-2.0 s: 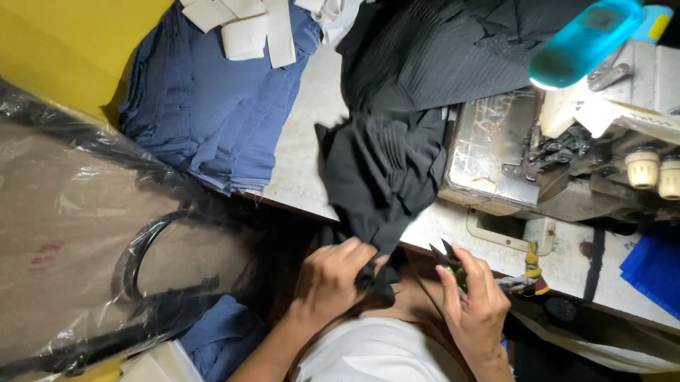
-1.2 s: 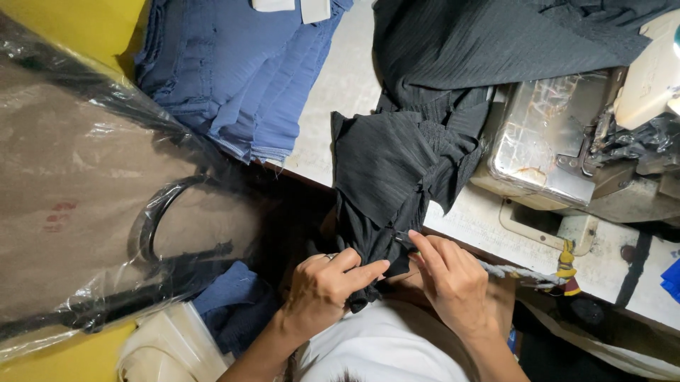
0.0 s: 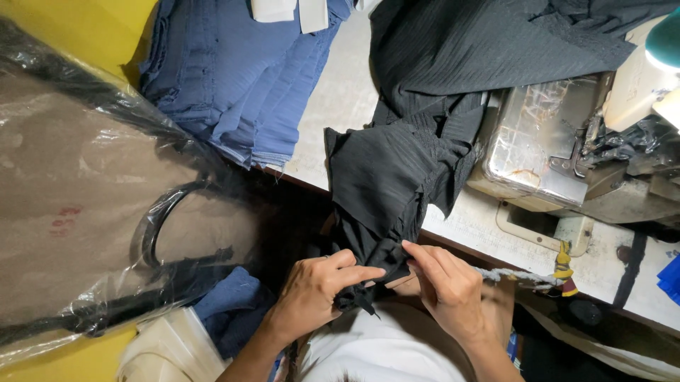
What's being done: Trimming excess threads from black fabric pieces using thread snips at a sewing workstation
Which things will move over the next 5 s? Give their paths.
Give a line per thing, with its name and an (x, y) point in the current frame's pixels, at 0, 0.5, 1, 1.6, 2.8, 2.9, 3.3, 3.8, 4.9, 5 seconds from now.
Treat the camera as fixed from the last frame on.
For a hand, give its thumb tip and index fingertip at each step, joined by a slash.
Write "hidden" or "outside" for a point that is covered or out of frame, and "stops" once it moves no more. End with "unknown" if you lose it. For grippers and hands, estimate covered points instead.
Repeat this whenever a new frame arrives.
green-handled thread snips: (407, 255) (407, 248) (429, 276) (453, 264) (425, 248) (422, 261) (431, 280) (423, 231) (440, 290) (452, 269)
bunch of black ribbed fabric pieces: (385, 189) (386, 197) (386, 208) (384, 233) (392, 177) (391, 182) (387, 188) (386, 191) (406, 192) (406, 193)
left hand: (351, 298)/(382, 272) (376, 293)/(343, 279) (384, 290)/(374, 247) (359, 274)/(356, 272) (373, 265)/(373, 219) (378, 266)/(386, 231) (374, 287)/(382, 261) (370, 291)/(381, 271) (388, 301)/(389, 277) (378, 303)/(386, 279)
right hand: (414, 260)/(405, 243) (417, 248)/(395, 225) (398, 260)/(401, 257) (425, 265)/(442, 231) (405, 247)/(395, 224) (395, 256)/(394, 244) (408, 282)/(397, 249) (432, 241)/(430, 217) (413, 280)/(413, 275) (429, 265)/(425, 251)

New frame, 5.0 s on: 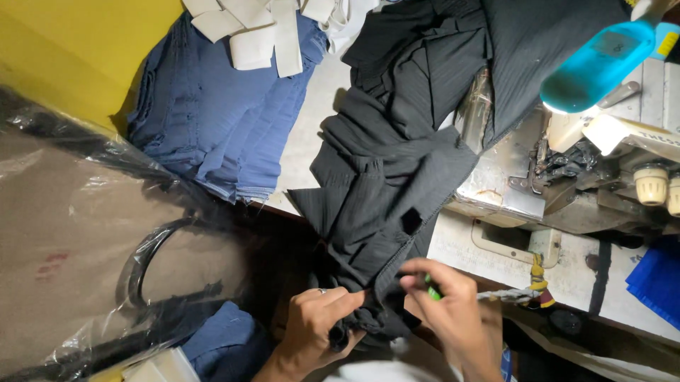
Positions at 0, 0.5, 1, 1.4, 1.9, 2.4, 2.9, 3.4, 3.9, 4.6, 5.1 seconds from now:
green-handled thread snips: (430, 288) (436, 253) (453, 229) (444, 238) (432, 251) (469, 269) (435, 259) (432, 338) (441, 268) (457, 263) (499, 242)
bunch of black ribbed fabric pieces: (380, 218) (380, 217) (382, 218) (402, 232) (395, 229) (394, 225) (394, 229) (401, 225) (392, 229) stops
left hand: (361, 326)/(368, 302) (367, 321)/(373, 305) (376, 298)/(385, 279) (401, 338)/(409, 302) (391, 333)/(403, 306) (405, 332)/(388, 323) (392, 323)/(386, 322) (397, 326)/(406, 289) (392, 340)/(400, 313) (388, 344)/(397, 320) (369, 326)/(367, 316)
right hand: (409, 285)/(404, 271) (437, 254)/(437, 240) (442, 204)/(443, 209) (393, 336)/(406, 330) (433, 262)/(441, 244) (440, 263)/(463, 239) (437, 265)/(439, 255) (408, 313)/(421, 305) (441, 275)/(445, 252) (441, 262)/(452, 236) (478, 220)/(482, 222)

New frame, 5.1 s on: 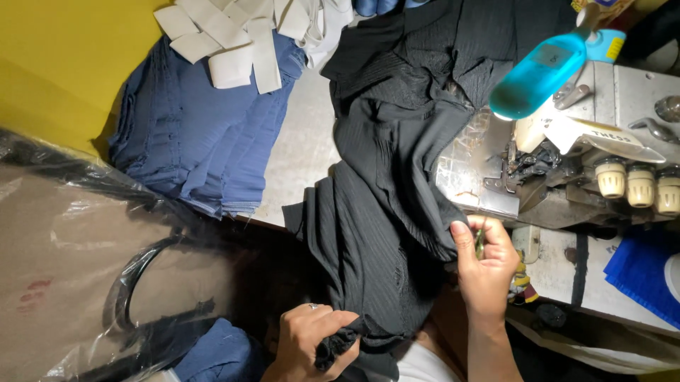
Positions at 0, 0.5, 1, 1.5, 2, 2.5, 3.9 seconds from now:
green-handled thread snips: (479, 243) (396, 352) (416, 258) (433, 242) (407, 360) (417, 249) (448, 270)
left hand: (358, 334)/(355, 324) (369, 346)/(373, 304) (370, 339)/(378, 312) (386, 335)/(369, 325) (386, 342)/(382, 304) (381, 336)/(381, 307) (381, 349)/(383, 314)
right hand: (458, 224)/(462, 225) (376, 339)/(379, 332) (414, 268)/(423, 248) (411, 232)/(419, 242) (390, 343)/(389, 333) (417, 258)/(422, 238) (426, 283)/(446, 244)

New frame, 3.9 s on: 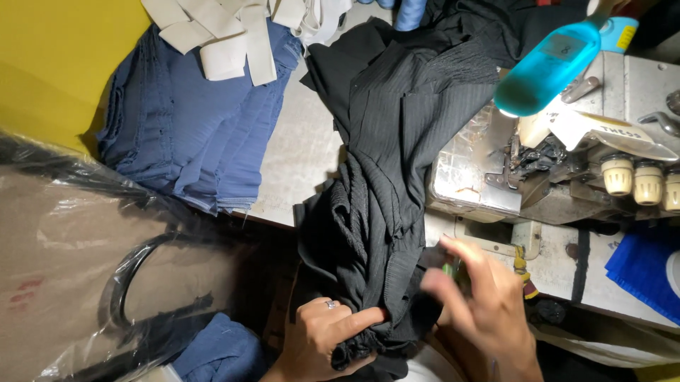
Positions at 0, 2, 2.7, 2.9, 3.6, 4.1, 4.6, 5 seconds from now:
green-handled thread snips: (449, 268) outside outside outside (545, 298) (501, 311) (366, 249) (331, 230)
bunch of black ribbed fabric pieces: (367, 239) outside outside outside hidden hidden hidden hidden
chain of black ribbed fabric pieces: hidden (419, 115) (419, 115) (419, 115) (407, 121) (345, 69) (320, 145) (311, 145)
left hand: (380, 350)/(382, 314) outside (538, 355)/(524, 341) (543, 339)/(511, 327) (388, 255)/(382, 267) (225, 203)/(245, 171) (290, 278)/(292, 273) (287, 274)/(286, 274)
right hand: (427, 282)/(448, 242) outside outside outside (542, 317)/(533, 274) (498, 323)/(485, 273) (370, 252)/(366, 234) (355, 235)/(337, 222)

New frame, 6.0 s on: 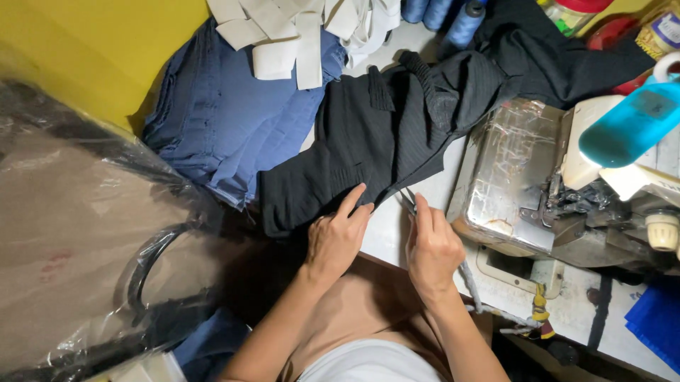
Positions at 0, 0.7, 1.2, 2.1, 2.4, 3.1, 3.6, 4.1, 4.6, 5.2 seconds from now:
green-handled thread snips: (410, 204) (418, 188) (413, 314) (420, 235) (428, 241) (424, 252) (420, 235) (455, 261) (392, 329) (430, 238)
chain of black ribbed fabric pieces: (372, 143) (371, 153) (380, 178) (390, 178) (391, 174) (392, 206) (376, 216) (392, 222) (363, 224) (366, 234)
left hand: (366, 214)/(370, 209) (322, 222)/(329, 217) (351, 285)/(360, 267) (366, 264)/(354, 260) (376, 268)/(381, 237) (362, 304)/(366, 296) (276, 272)/(285, 282) (340, 278)/(354, 249) (350, 300)/(347, 292) (360, 300)/(352, 297)
right hand: (420, 215)/(420, 198) (404, 184)/(414, 174) (387, 323)/(389, 279) (414, 233)/(442, 214) (428, 245)/(419, 237) (420, 260)/(432, 239) (427, 240)/(446, 214) (474, 236)/(452, 221) (365, 328)/(370, 290) (425, 245)/(432, 228)

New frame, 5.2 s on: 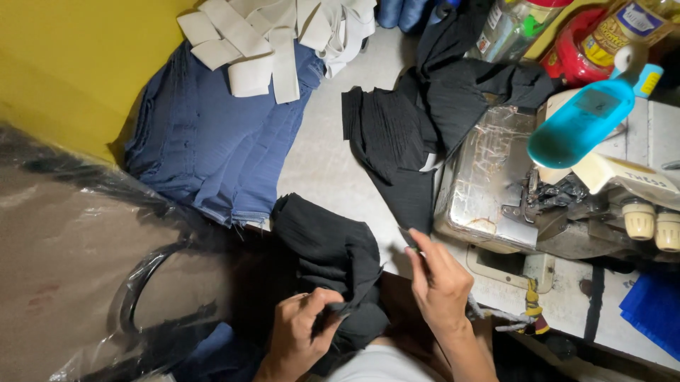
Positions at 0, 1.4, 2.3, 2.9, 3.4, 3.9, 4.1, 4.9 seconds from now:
green-handled thread snips: (412, 242) (420, 255) (403, 355) (414, 268) (411, 279) (443, 269) (423, 258) (437, 256)
chain of black ribbed fabric pieces: (345, 244) (376, 219) (382, 217) (380, 222) (379, 217) (368, 234) (367, 238) (295, 247)
left hand: (345, 310)/(338, 307) (371, 322)/(363, 309) (370, 350)/(365, 309) (367, 326)/(361, 317) (365, 335)/(365, 275) (360, 319)/(362, 296) (366, 328)/(369, 297) (245, 294)/(253, 262)
right hand: (408, 249)/(413, 233) (420, 262)/(423, 250) (385, 358)/(378, 317) (411, 274)/(412, 262) (396, 275)/(392, 272) (433, 270)/(445, 252) (415, 262)/(427, 241) (447, 263)/(430, 230)

